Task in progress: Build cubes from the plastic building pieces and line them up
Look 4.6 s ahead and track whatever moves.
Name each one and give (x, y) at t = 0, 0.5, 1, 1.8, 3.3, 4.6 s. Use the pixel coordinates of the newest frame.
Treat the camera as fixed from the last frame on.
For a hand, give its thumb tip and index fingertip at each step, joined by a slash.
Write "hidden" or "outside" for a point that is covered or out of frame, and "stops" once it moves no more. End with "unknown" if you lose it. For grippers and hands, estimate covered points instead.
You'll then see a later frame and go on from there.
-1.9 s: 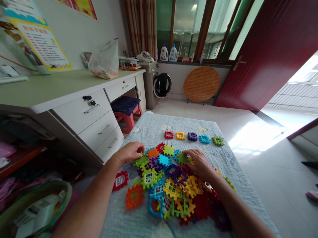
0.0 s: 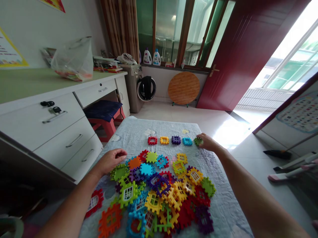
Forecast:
solid lime square piece: (152, 157) (152, 157) (152, 157) (152, 157) (141, 141) (140, 141)
left hand: (128, 157)/(127, 156) (128, 157)/(128, 156) (128, 161)/(129, 157) (131, 156)/(133, 152) (139, 146)/(143, 139) (121, 171)/(123, 166)
right hand: (200, 145)/(196, 138) (199, 146)/(195, 133) (168, 167)/(158, 161) (168, 165)/(161, 164) (190, 153)/(188, 151) (190, 153)/(188, 151)

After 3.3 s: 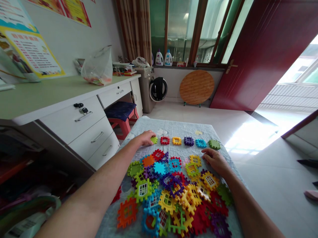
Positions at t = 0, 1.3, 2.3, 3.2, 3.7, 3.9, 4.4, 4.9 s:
solid orange square piece: (149, 161) (149, 161) (150, 162) (143, 139) (142, 139) stops
left hand: (152, 145)/(156, 138) (136, 167)/(138, 163) (150, 169)/(152, 160) (142, 145)/(146, 136) (138, 143)/(144, 138) (138, 143)/(143, 138) (135, 147)/(137, 138) (136, 168)/(135, 165)

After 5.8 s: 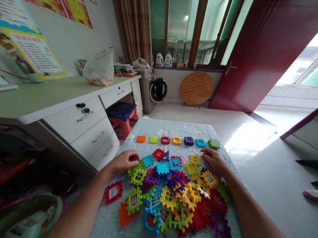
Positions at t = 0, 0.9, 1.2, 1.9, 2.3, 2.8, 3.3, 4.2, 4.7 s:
left hand: (139, 163)/(139, 163) (140, 151)/(139, 150) (146, 142)/(149, 136) (155, 144)/(157, 137) (154, 144)/(156, 138) (147, 143)/(152, 134) (143, 142)/(149, 137) (137, 134)/(138, 129) (129, 145)/(130, 141)

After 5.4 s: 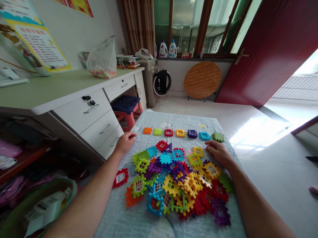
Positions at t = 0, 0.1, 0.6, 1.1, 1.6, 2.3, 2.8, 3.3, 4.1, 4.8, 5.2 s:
small yellow window piece: (198, 152) (198, 152) (198, 152) (198, 152) (202, 151) (193, 156) (194, 154) (199, 150) (203, 148) (206, 147) (203, 149)
lime open frame piece: (195, 160) (195, 160) (195, 160) (195, 160) (195, 160) (195, 160) (195, 160) (195, 160) (202, 151) stops
right hand: (207, 148)/(205, 145) (209, 149)/(205, 145) (211, 150)/(205, 145) (205, 153)/(200, 148) (202, 156)/(199, 146) (195, 166)/(189, 152) (194, 160)/(191, 150) (196, 155)/(196, 145) (203, 149)/(200, 140) (203, 149)/(202, 141) (196, 167)/(192, 156)

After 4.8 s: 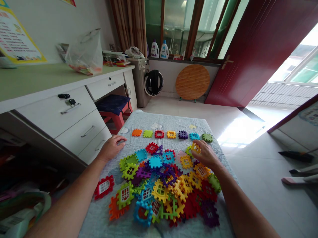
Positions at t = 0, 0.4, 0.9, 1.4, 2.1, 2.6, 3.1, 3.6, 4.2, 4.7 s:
small yellow window piece: (196, 148) (193, 150) (188, 153) (183, 156) (193, 150) (190, 144) (170, 132) stops
small yellow window piece: (186, 161) (187, 161) (182, 156) (183, 158) (193, 152) (190, 146) (170, 133) stops
right hand: (193, 150)/(192, 142) (186, 169)/(182, 158) (186, 156)/(182, 148) (186, 161)/(178, 148) (192, 153)/(192, 145) (190, 149)/(187, 140) (170, 138)/(169, 131) (170, 138)/(169, 131) (191, 138)/(189, 129) (194, 154)/(194, 150)

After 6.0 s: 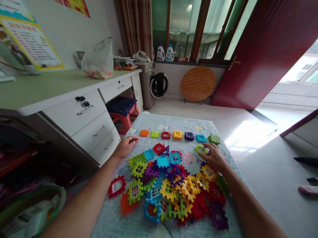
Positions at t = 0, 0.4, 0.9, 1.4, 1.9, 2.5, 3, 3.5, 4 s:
lime four-pane window piece: (139, 169) (139, 169) (139, 169) (137, 168) (138, 164) (145, 155) stops
purple open frame piece: (175, 175) (175, 175) (175, 175) (175, 175) (175, 175) (175, 175) (181, 169) (186, 164) (191, 155)
left hand: (136, 142)/(139, 140) (139, 144)/(141, 142) (141, 151)/(145, 144) (136, 179)/(145, 163) (139, 172)/(143, 164) (144, 151)/(145, 141) (161, 197)/(166, 179) (162, 170)/(163, 167) (144, 148)/(144, 148)
right hand: (199, 153)/(201, 145) (200, 154)/(200, 146) (203, 156)/(200, 146) (201, 155)/(199, 147) (201, 155)/(199, 145) (199, 155)/(198, 145) (179, 202)/(167, 178) (186, 173)/(185, 169) (192, 159)/(191, 158)

